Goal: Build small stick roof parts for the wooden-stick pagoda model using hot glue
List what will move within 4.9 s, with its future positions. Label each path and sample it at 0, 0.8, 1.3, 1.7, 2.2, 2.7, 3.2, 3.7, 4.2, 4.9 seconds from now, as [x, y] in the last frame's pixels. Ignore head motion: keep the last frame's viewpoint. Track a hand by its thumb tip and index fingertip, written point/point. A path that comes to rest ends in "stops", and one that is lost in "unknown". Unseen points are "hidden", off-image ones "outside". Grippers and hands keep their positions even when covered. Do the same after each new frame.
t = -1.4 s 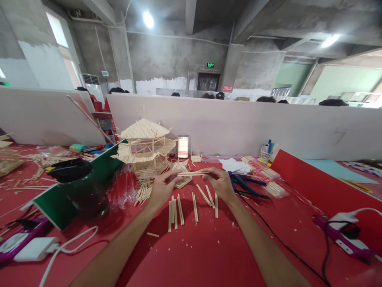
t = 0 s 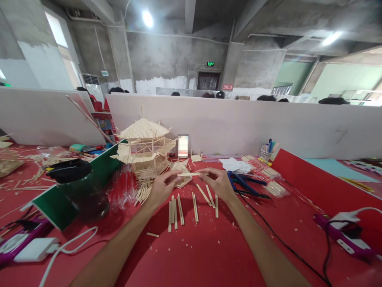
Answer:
small bundle of wooden sticks: [190, 175] [191, 175] [190, 180] [191, 179] [190, 179] [191, 181] [189, 183] [188, 183] [192, 181] [193, 182]
left hand: [181, 178]/[183, 172] [182, 179]/[184, 175] [186, 183]/[188, 179] [187, 184]/[190, 181] [186, 181]/[188, 180] [187, 185]/[191, 181] [189, 182]/[188, 187] [177, 173]/[174, 185] [186, 184]/[191, 180] [187, 186]/[192, 183]
right hand: [199, 175]/[197, 173] [198, 176]/[198, 169] [198, 178]/[196, 178] [199, 177]/[196, 178] [196, 178]/[195, 177] [195, 180]/[194, 181] [189, 186]/[188, 184] [196, 182]/[196, 179] [196, 183]/[195, 178] [196, 182]/[197, 182]

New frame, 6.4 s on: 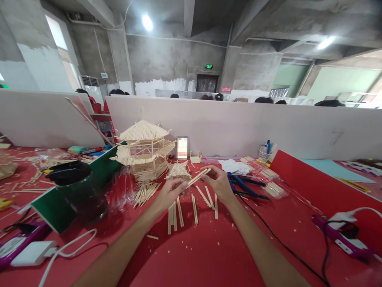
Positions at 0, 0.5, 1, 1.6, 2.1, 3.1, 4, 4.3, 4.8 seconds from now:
small bundle of wooden sticks: [198, 177] [196, 182] [194, 186] [193, 187] [188, 191] [193, 194] [195, 187] [195, 187] [192, 181]
left hand: [189, 182]/[189, 190] [193, 189]/[192, 188] [194, 189]/[195, 193] [193, 185]/[192, 185] [189, 183]/[188, 187] [172, 170]/[170, 180] [187, 193]/[192, 190] [186, 192]/[189, 194] [186, 185]/[190, 180]
right hand: [200, 176]/[201, 171] [198, 177]/[197, 176] [195, 181]/[195, 181] [192, 182]/[194, 181] [185, 187]/[189, 186] [190, 185]/[195, 186] [197, 190]/[200, 184] [197, 191]/[200, 185] [195, 181]/[195, 179]

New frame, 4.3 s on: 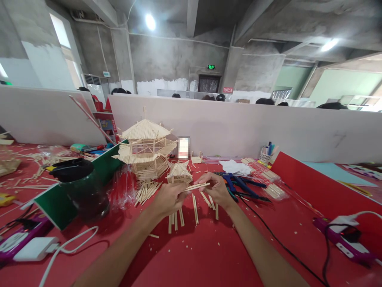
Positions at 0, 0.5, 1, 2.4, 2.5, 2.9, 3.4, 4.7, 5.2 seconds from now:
small bundle of wooden sticks: [196, 187] [193, 181] [194, 183] [193, 183] [192, 186] [188, 206] stops
flat wooden stick strip: [205, 197] [205, 197] [205, 197] [205, 197] [205, 197] hidden hidden [205, 192] [203, 186]
left hand: [187, 192]/[190, 194] [188, 185]/[191, 180] [187, 183]/[190, 183] [189, 187]/[189, 188] [188, 185]/[187, 191] [173, 194]/[173, 197] unknown
right hand: [198, 191]/[201, 185] [196, 181]/[197, 178] [196, 183]/[196, 183] [197, 178]/[196, 178] [199, 178]/[197, 176] [191, 198]/[185, 190] [192, 191]/[189, 189] [206, 194]/[209, 199] [202, 190]/[202, 189]

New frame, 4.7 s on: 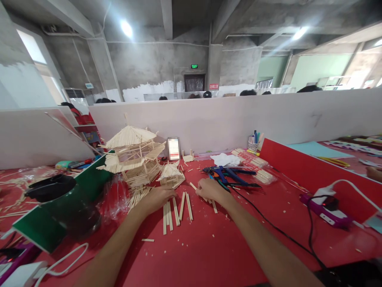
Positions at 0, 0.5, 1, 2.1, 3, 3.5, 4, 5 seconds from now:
flat wooden stick strip: [168, 212] [168, 212] [168, 211] [162, 192] [168, 185] [175, 183] [188, 178] [178, 185]
flat wooden stick strip: [197, 190] [192, 183] [196, 183] [196, 189] [197, 200] stops
left hand: [169, 195]/[177, 198] [169, 202]/[171, 201] [170, 217]/[174, 196] [166, 181]/[166, 180] [169, 187]/[169, 191] [171, 191]/[163, 200] unknown
right hand: [199, 191]/[202, 196] [194, 188]/[194, 187] [193, 184]/[198, 184] [196, 189]/[192, 180] [194, 191]/[191, 180] [185, 177]/[185, 180] [195, 168]/[195, 172] [187, 178]/[188, 179]

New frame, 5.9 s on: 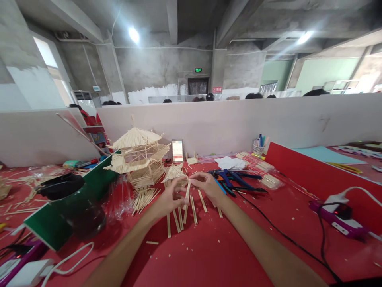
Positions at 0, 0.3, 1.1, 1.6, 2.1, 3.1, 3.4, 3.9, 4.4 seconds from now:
flat wooden stick strip: [187, 193] [189, 195] [190, 195] [189, 195] [184, 189] [176, 181] stops
blue hot glue gun: [224, 175] [224, 175] [224, 175] [224, 175] [224, 175] [217, 156] [221, 156] [208, 166] [206, 168]
left hand: [191, 201]/[188, 179] [193, 219]/[189, 176] [195, 214]/[188, 175] [194, 210]/[189, 176] [191, 202]/[185, 172] unknown
right hand: [189, 181]/[189, 180] [191, 181]/[195, 176] [188, 186]/[185, 184] [186, 194]/[184, 192] [193, 179]/[192, 179] [220, 163]/[222, 158] [219, 162]/[220, 162] [205, 170]/[206, 177] [202, 172]/[209, 181]

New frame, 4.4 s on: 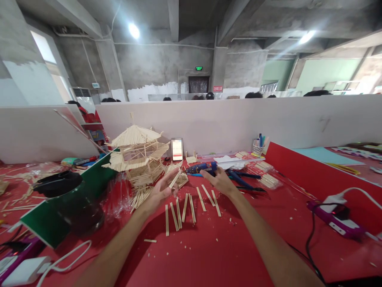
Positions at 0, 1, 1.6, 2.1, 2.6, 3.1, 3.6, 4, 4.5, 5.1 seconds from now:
blue hot glue gun: [205, 167] [205, 169] [205, 169] [202, 174] [201, 174] [200, 176] [201, 173] [204, 169] stops
right hand: [201, 171]/[208, 180] [200, 172]/[203, 179] [201, 173]/[203, 179] [198, 178]/[201, 181] [198, 178]/[201, 183] [197, 181]/[198, 182] [198, 177]/[205, 183] [200, 172]/[203, 179] [201, 170]/[202, 177] [200, 172]/[206, 180]

